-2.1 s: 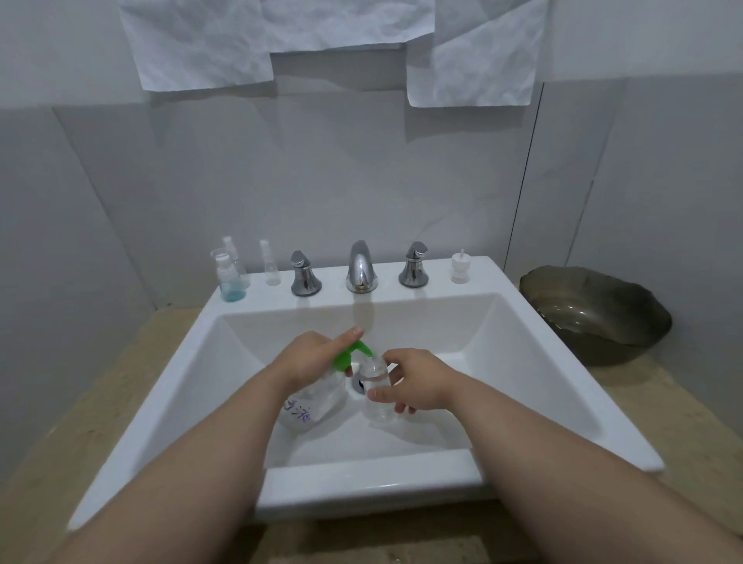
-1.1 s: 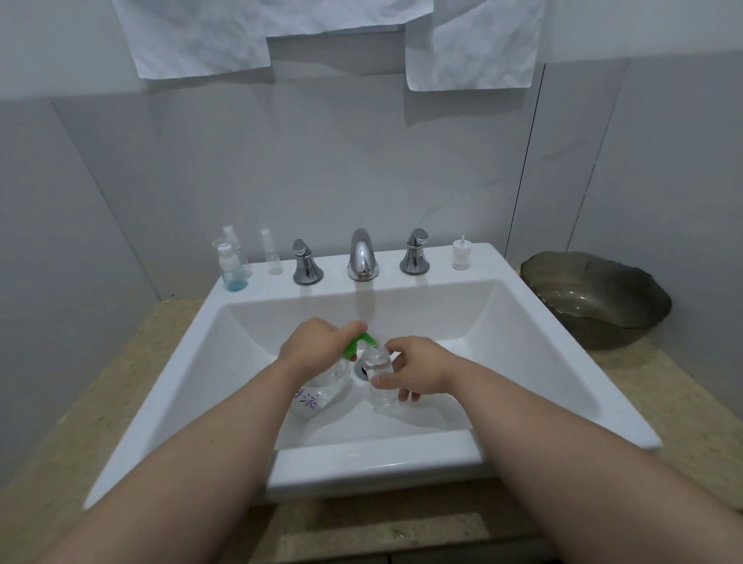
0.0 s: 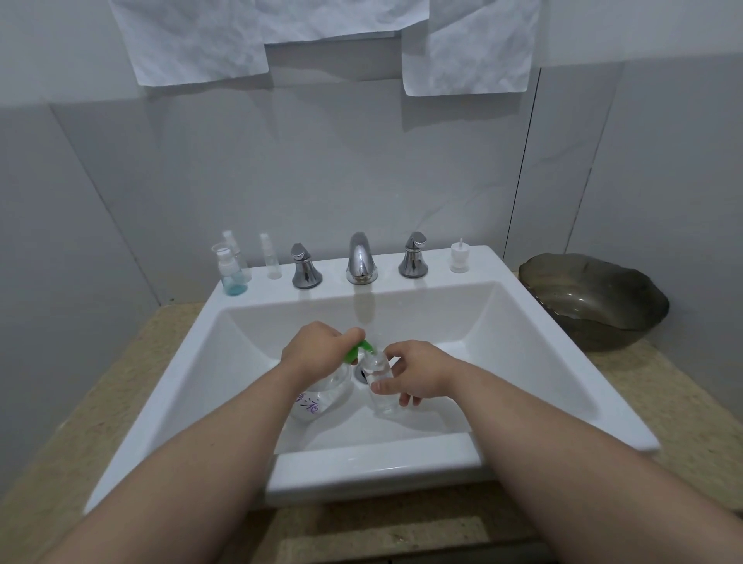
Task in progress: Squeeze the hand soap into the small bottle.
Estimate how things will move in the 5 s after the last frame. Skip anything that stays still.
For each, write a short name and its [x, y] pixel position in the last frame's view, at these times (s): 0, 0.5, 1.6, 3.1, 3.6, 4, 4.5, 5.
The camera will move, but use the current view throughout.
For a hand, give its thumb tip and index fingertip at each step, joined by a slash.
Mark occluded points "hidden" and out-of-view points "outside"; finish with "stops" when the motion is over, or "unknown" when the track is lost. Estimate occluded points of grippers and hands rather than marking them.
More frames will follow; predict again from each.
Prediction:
left hand: [359, 334]/[341, 362] [365, 322]/[335, 361] [361, 318]/[343, 361] [351, 322]/[349, 353] [356, 317]/[350, 355] [350, 320]/[350, 352] [353, 316]/[348, 353] [355, 315]/[347, 355]

